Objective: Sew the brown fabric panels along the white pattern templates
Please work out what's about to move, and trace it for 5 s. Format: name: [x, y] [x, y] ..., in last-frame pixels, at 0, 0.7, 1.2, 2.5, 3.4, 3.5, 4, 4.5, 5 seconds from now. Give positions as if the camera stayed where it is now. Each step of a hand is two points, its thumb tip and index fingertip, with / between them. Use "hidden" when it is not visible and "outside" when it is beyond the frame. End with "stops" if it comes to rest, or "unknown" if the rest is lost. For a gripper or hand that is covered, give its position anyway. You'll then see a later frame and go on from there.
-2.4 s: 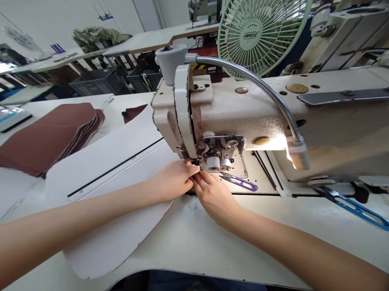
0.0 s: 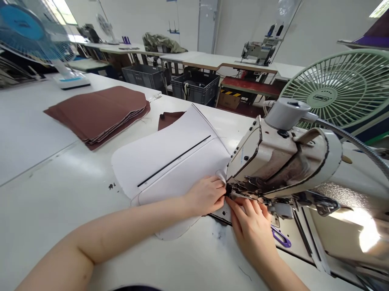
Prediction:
white-backed brown fabric assembly: [173, 166] [118, 274] [110, 268] [138, 234] [127, 259] [126, 262] [149, 249] [166, 235] [158, 235]
white strip with black edge: hidden hidden hidden hidden hidden outside [210, 275] [212, 276] [213, 286]
left hand: [222, 195]/[222, 195] [159, 239]/[178, 215] [201, 210]/[217, 202] [209, 230]/[227, 238] [225, 242]/[222, 237] [221, 237]/[223, 232] [215, 218]/[211, 219] [217, 221]/[212, 223] [218, 205]/[229, 206]
right hand: [234, 210]/[226, 199] [231, 220]/[216, 207] [215, 233]/[207, 227] [299, 213]/[295, 206] outside outside [220, 245]/[212, 229] [217, 236]/[213, 220] [222, 237]/[216, 229]

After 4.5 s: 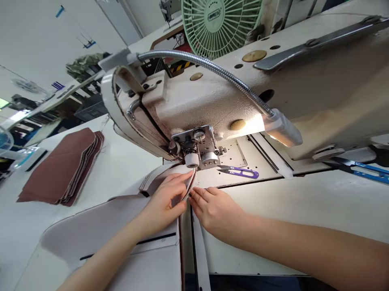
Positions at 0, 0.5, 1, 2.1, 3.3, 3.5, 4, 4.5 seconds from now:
white-backed brown fabric assembly: [119, 247] [124, 247] [124, 252] [134, 244] [130, 218] [130, 215] [127, 204] [119, 196]
white strip with black edge: [199, 242] [200, 250] [203, 249] [210, 254] [203, 267] [201, 258] [197, 243] [198, 227]
left hand: [183, 200]/[176, 205] [184, 185]/[196, 178] [185, 182]/[195, 176] [186, 183]/[196, 174] [187, 250]/[202, 225] [185, 243]/[200, 227] [194, 215]/[200, 205] [183, 221]/[196, 193]
right hand: [195, 210]/[189, 198] [197, 208]/[195, 204] [199, 202]/[197, 199] [202, 198]/[198, 191] [202, 245]/[194, 230] [202, 242]/[194, 228] [202, 232]/[195, 223] [200, 225]/[193, 210]

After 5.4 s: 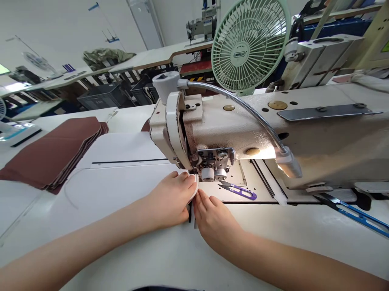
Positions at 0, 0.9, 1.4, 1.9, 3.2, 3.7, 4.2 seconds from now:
white-backed brown fabric assembly: [125, 178] [120, 174] [119, 180] [124, 186] [127, 171] [126, 172] [130, 174]
white strip with black edge: [193, 212] [191, 204] [192, 203] hidden hidden hidden hidden
left hand: [181, 204]/[189, 195] [179, 191]/[188, 190] [187, 188]/[190, 194] stops
right hand: [196, 217]/[190, 202] [199, 207]/[190, 198] [201, 206]/[192, 200] [199, 200]/[194, 196] stops

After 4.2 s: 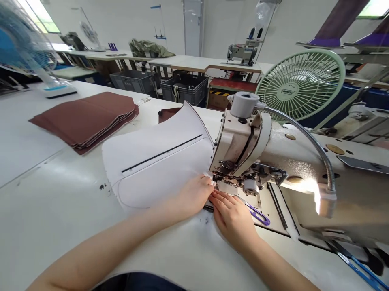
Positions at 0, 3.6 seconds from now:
white-backed brown fabric assembly: [161, 159] [42, 282]
right hand: [216, 204]/[206, 199] outside

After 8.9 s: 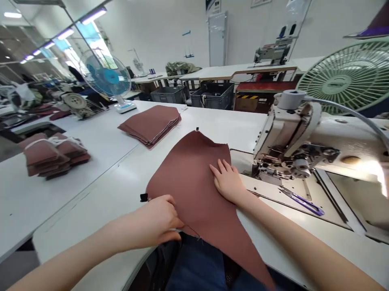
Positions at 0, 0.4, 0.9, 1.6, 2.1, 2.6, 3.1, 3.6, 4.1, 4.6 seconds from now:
brown fabric panel with clips: [198, 190] [200, 197] [194, 198] [230, 220] [233, 215] [242, 195] [242, 194] [250, 201] [251, 203] [250, 208]
white-backed brown panel with black stripe: [150, 122] [152, 121] [160, 144] [181, 201] [191, 193] [201, 188] [200, 187] [208, 187] stops
right hand: [217, 176]/[213, 165] [241, 183]/[221, 177] [234, 186]/[217, 177] [234, 211]/[228, 200] [231, 217]/[227, 211] [229, 222]/[224, 212] [229, 225]/[224, 212] [240, 220]/[236, 210] stops

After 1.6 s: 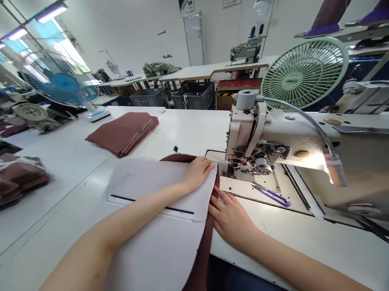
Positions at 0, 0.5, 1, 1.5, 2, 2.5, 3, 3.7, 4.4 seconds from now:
brown fabric panel with clips: [207, 226] [210, 221] [218, 198] [218, 197] [225, 204] [227, 205] [225, 211] [226, 217] [229, 245]
white-backed brown panel with black stripe: [149, 218] [156, 210] [164, 203] [163, 203] [174, 200] [177, 199] [176, 201] [180, 201] [188, 188]
left hand: [212, 165]/[210, 171] [215, 172]/[219, 171] [217, 177]/[224, 173] [218, 176]/[225, 173] [226, 174]/[232, 172] [227, 175]/[232, 173] [228, 174]/[231, 174] [226, 182]/[233, 176] [221, 252]/[242, 202]
right hand: [210, 217]/[205, 206] [208, 223]/[205, 217] [205, 230]/[202, 219] [206, 233]/[202, 219] [216, 225]/[213, 215] [217, 225]/[213, 214] [218, 224]/[214, 212] [224, 230]/[218, 223] [226, 217]/[220, 211]

